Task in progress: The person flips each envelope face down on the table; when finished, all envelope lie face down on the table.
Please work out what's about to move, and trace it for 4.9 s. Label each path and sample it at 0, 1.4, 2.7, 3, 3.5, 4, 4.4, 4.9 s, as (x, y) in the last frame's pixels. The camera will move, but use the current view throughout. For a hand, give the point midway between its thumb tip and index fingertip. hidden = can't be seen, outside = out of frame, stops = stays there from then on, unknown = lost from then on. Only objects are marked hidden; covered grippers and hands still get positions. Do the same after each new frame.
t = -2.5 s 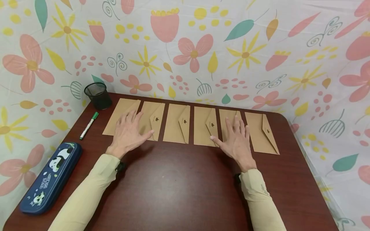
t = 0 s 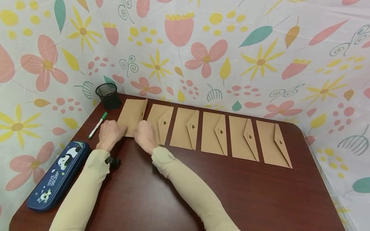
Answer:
brown paper envelope: (131, 117) (134, 114) (135, 111) (133, 110) (130, 110) (131, 118) stops
left hand: (127, 129) (130, 124) (129, 117) (126, 116) (122, 118) (126, 127) (125, 130) (124, 130)
right hand: (145, 132) (143, 127) (132, 125) (137, 123) (142, 122) (140, 129) (138, 134) (139, 134)

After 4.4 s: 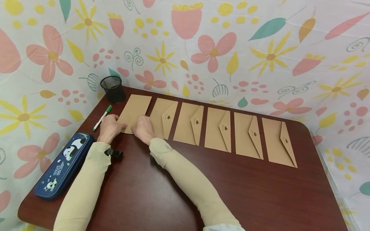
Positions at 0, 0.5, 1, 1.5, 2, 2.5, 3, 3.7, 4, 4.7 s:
brown paper envelope: (162, 117) (162, 117) (162, 117) (162, 117) (162, 118) (163, 117) (163, 115) (163, 112) (162, 112) (163, 108)
left hand: (129, 124) (128, 124) (137, 116) (153, 123) (153, 123) (155, 121) (158, 119) (158, 117) (157, 118) (168, 119)
right hand: (142, 129) (143, 128) (155, 125) (170, 134) (173, 133) (177, 133) (179, 133) (178, 121) (176, 121) (171, 119)

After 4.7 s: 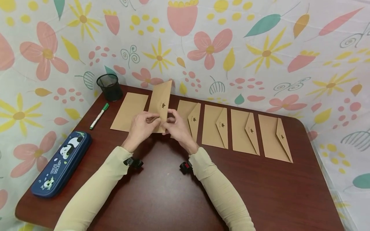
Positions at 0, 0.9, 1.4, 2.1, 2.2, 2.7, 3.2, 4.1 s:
brown paper envelope: (160, 106) (156, 103) (155, 104) (158, 114) stops
left hand: (165, 117) (156, 114) (152, 113) (153, 120) (153, 121) (151, 125) (157, 119) (168, 121)
right hand: (168, 117) (159, 119) (168, 114) (169, 126) (169, 129) (168, 127) (181, 125) (200, 131)

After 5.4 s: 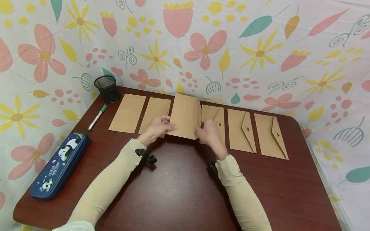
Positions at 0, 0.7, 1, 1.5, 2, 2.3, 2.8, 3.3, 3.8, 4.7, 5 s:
brown paper envelope: (184, 116) (183, 114) (185, 113) (187, 111) (184, 110) (182, 108) (181, 109) (183, 109) (184, 114) (183, 120) (184, 120)
left hand: (181, 123) (182, 122) (182, 122) (183, 121) (191, 118) (189, 126) (184, 120) (183, 119) (181, 120) (180, 129) (180, 127)
right hand: (205, 128) (198, 123) (196, 124) (198, 121) (190, 121) (186, 123) (191, 120) (195, 119) (198, 121) (198, 132) (199, 128)

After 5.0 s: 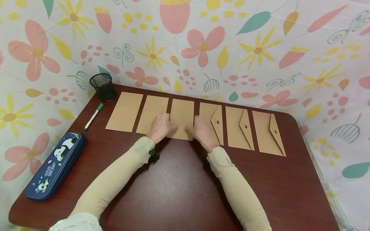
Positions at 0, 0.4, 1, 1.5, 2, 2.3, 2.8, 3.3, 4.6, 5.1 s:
brown paper envelope: (212, 123) (212, 123) (212, 123) (212, 123) (214, 121) (214, 120) (212, 118) (215, 118) (214, 112) (213, 113)
left hand: (178, 125) (185, 121) (192, 123) (201, 125) (208, 124) (209, 125) (209, 124) (211, 124) (218, 127) (213, 123)
right hand: (197, 127) (217, 131) (226, 135) (232, 135) (232, 133) (233, 134) (228, 127) (227, 127) (217, 124) (221, 124)

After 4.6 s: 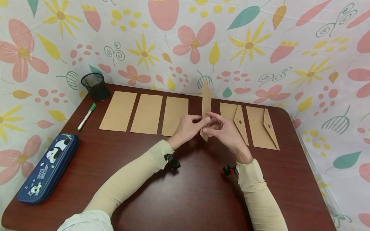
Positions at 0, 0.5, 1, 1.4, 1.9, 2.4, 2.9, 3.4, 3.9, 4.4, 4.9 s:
brown paper envelope: (206, 109) (206, 110) (206, 112) (207, 117) (205, 120) stops
left hand: (211, 124) (207, 120) (205, 119) (201, 121) (200, 130) (199, 130) (207, 124) (211, 127) (219, 129) (227, 128) (233, 124)
right hand: (210, 121) (215, 120) (220, 121) (221, 123) (220, 130) (219, 131) (236, 127) (247, 137) (254, 135) (261, 133) (259, 134)

